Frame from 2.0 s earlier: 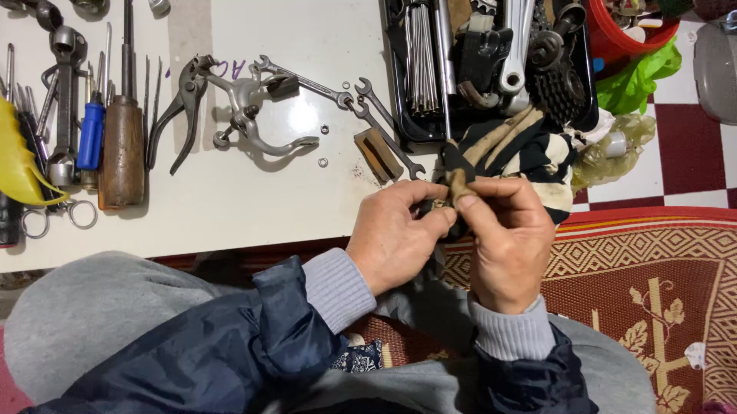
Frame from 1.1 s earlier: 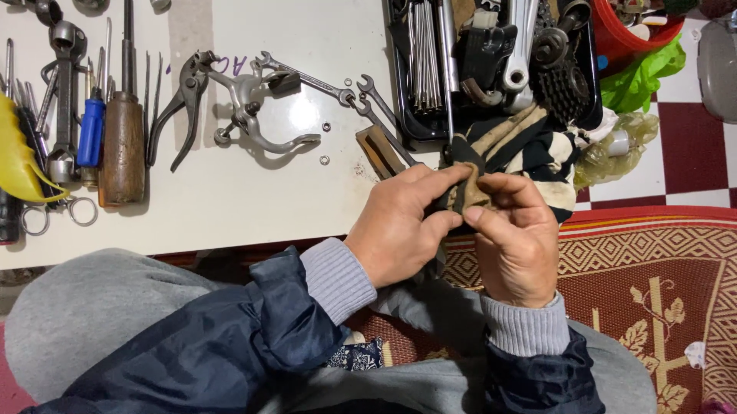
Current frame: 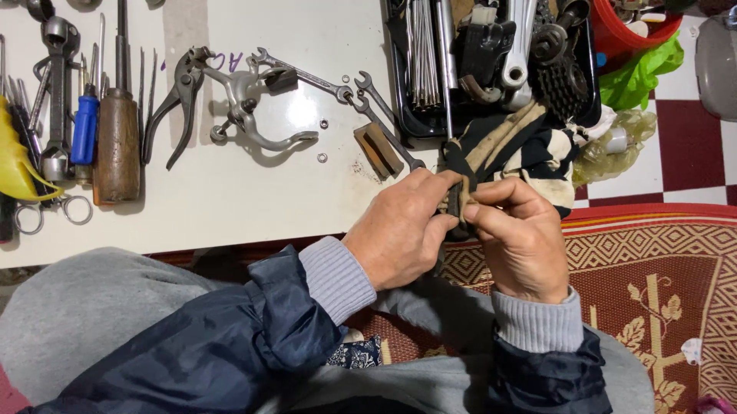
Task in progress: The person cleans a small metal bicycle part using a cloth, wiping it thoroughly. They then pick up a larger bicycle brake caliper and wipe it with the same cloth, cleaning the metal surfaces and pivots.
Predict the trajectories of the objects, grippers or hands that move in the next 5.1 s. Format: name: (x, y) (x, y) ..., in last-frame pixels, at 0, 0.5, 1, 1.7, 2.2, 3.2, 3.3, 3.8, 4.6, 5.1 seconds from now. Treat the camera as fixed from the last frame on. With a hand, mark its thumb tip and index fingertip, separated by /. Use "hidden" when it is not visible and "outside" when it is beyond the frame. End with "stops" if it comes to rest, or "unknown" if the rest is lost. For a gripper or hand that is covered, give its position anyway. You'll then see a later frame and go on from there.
small brake pad in metal holder: (453, 200) (449, 199) (449, 192) (449, 194) (462, 188) hidden hidden hidden hidden (466, 199)
left hand: (452, 213)/(457, 175) (447, 212)/(453, 173) (460, 210)/(453, 175) (449, 208)/(448, 175) (462, 202)/(460, 171) (451, 210)/(458, 193) (455, 213)/(462, 200) (451, 209)/(460, 194) (447, 204)/(460, 189) (454, 201)/(464, 182)
right hand: (467, 210)/(480, 196) (459, 203)/(473, 183) (476, 186)/(484, 176) (452, 233)/(458, 222) (502, 207)/(498, 194) (476, 204)/(479, 200) (481, 200)/(480, 198) (477, 199)/(481, 190) (467, 202)/(471, 188) (476, 191)/(470, 176)

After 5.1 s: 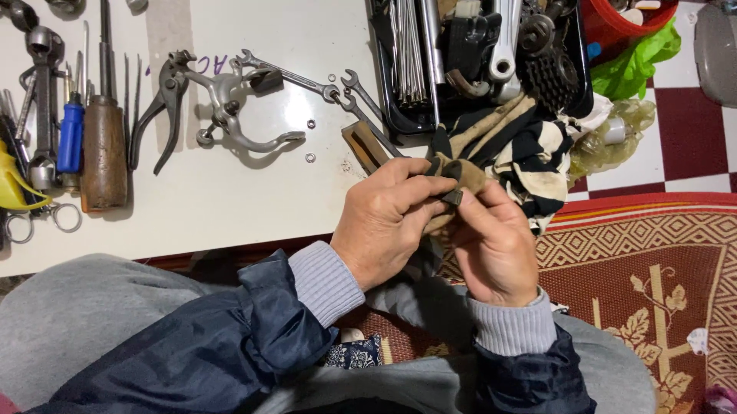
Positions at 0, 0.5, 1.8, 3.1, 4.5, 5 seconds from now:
small brake pad in metal holder: (453, 197) (450, 199) (443, 190) (444, 196) (437, 185) (451, 204)
left hand: (441, 198)/(450, 179) (447, 201)/(440, 166) (450, 197)/(437, 186) (441, 191)/(438, 182) (435, 185)/(431, 177) (447, 200)/(442, 190)
right hand: (463, 188)/(457, 173) (465, 195)/(478, 178) (465, 193)/(475, 182) (459, 182)/(474, 181) (444, 186)/(452, 196) (468, 161)/(475, 169)

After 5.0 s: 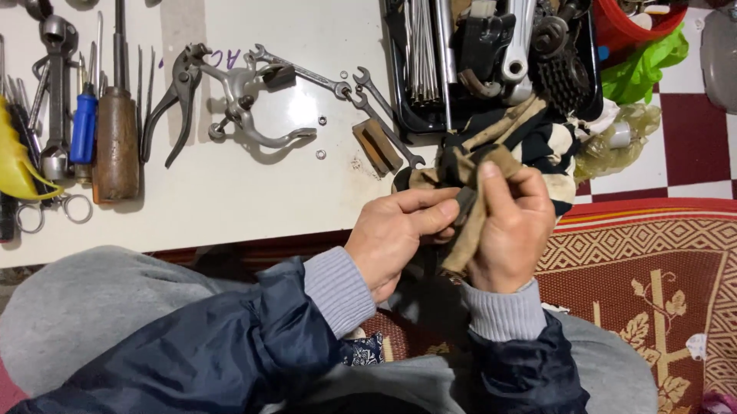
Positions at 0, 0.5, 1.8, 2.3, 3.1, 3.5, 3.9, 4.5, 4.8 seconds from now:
black and tan striped cloth: (495, 155) (485, 164) (487, 165) (487, 163) (491, 162) (488, 167) (487, 169) (494, 169) (493, 169)
small brake pad in metal holder: (463, 205) (452, 185) (450, 201) (452, 204) (449, 189) (452, 196) (457, 204) (451, 192) (455, 199)
left hand: (460, 201)/(453, 190) (455, 188)/(450, 175) (452, 199)/(445, 190) (452, 198)/(450, 190) (442, 195)/(448, 177) (453, 208)/(457, 193) (455, 204)/(462, 196) (446, 196)/(453, 178) (450, 202)/(457, 189)
right hand: (482, 162)/(489, 170) (455, 188)/(470, 167) (474, 182)/(469, 185) (477, 181)/(468, 187) (497, 180)/(478, 167) (479, 188)/(476, 175) (473, 200)/(474, 183) (498, 186)/(493, 162) (474, 191)/(473, 174)

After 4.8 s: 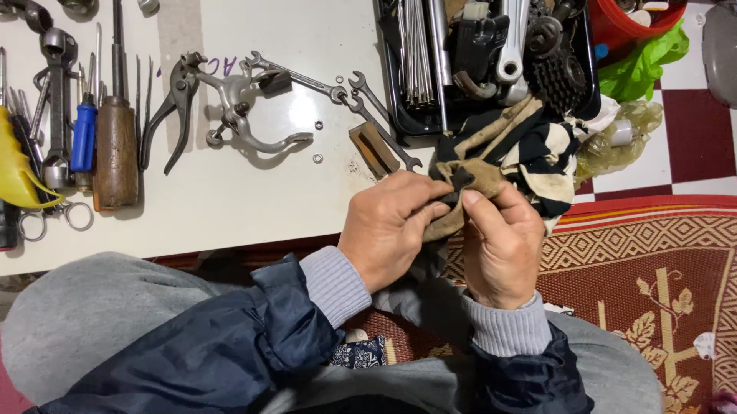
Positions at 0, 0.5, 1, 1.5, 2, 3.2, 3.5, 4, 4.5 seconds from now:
small brake pad in metal holder: (450, 199) (443, 181) (453, 196) (448, 199) (439, 216) (440, 194) (440, 188) (441, 189) (443, 193)
left hand: (445, 202)/(451, 189) (444, 191)/(440, 175) (446, 198)/(451, 180) (442, 195)/(453, 193) (440, 198)/(443, 205) (435, 185)/(448, 170) (431, 178)/(435, 161) (436, 194)/(436, 175) (435, 199)/(437, 180)
right hand: (469, 191)/(468, 174) (477, 184)/(470, 179) (458, 200)/(446, 182) (470, 189)/(464, 165) (457, 206)/(453, 192) (498, 181)/(490, 170) (483, 193)/(480, 171) (452, 192)/(458, 174) (461, 187)/(461, 179)

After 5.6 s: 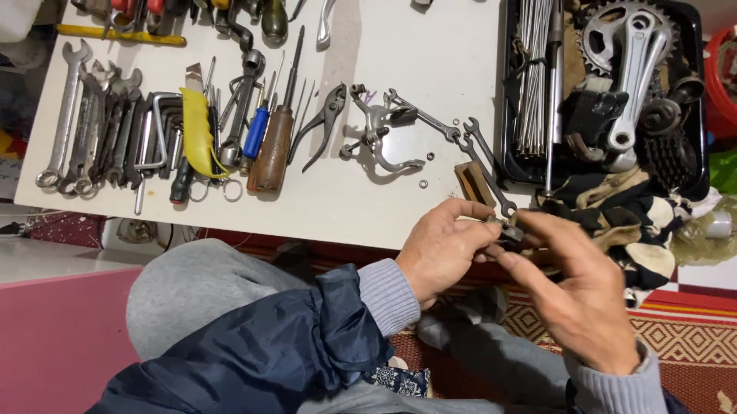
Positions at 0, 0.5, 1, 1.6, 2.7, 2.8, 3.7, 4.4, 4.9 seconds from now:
small brake pad in metal holder: (510, 233) (527, 184) (453, 151) (421, 154) (402, 155) (399, 155) (391, 165) (391, 168) (379, 173)
silver brake caliper: (375, 135) (375, 135) (374, 134) (369, 132) (364, 130) (363, 130) (364, 136) (364, 136) (357, 137)
small metal washer: (423, 184) (423, 184) (423, 184) (423, 184) (423, 184) (423, 184) (423, 184) (422, 187) (398, 173)
left hand: (497, 227)/(495, 219) (423, 194)/(408, 189) (401, 173)/(392, 168) (389, 157)/(386, 159) (383, 156)/(393, 159) (373, 152)/(391, 151) (375, 154)/(390, 161) stops
right hand: (506, 259)/(516, 215) (532, 204)/(532, 169) (457, 159)/(452, 132) (432, 161)/(425, 141) (399, 158)/(398, 134) (398, 158)/(399, 136) (435, 179)/(429, 170) (424, 194)/(425, 181) (393, 177)/(398, 162)

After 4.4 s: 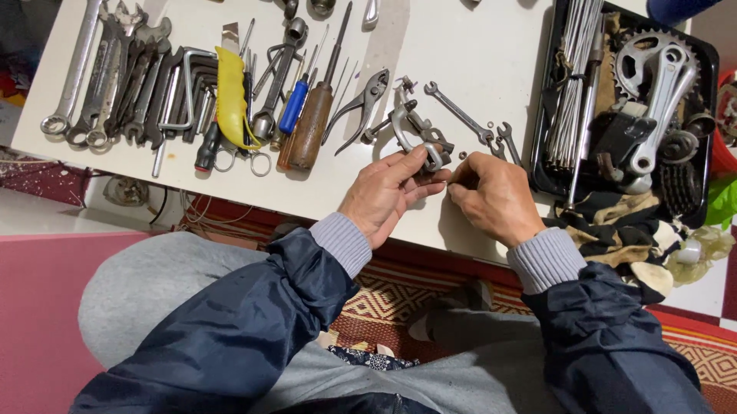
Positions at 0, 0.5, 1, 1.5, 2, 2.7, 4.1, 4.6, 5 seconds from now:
small metal washer: (450, 183) (445, 166) hidden hidden hidden hidden hidden hidden hidden
small hex nut: (463, 155) (463, 155) (463, 155) (463, 155) (463, 155) (466, 143) (425, 163) stops
left hand: (425, 145)/(435, 157) (429, 143)/(437, 158) (432, 135)/(435, 158) (419, 141)/(436, 155) (418, 142)/(436, 156) (416, 141)/(436, 155) (419, 140)/(436, 154) (422, 138)/(434, 159) (426, 130)/(429, 162)
right hand: (453, 190)/(456, 178) (441, 170)/(450, 155) (438, 164)/(429, 158) (482, 148)/(475, 136) (470, 164)/(467, 150) (465, 146)/(468, 129) (426, 168)/(429, 156) stops

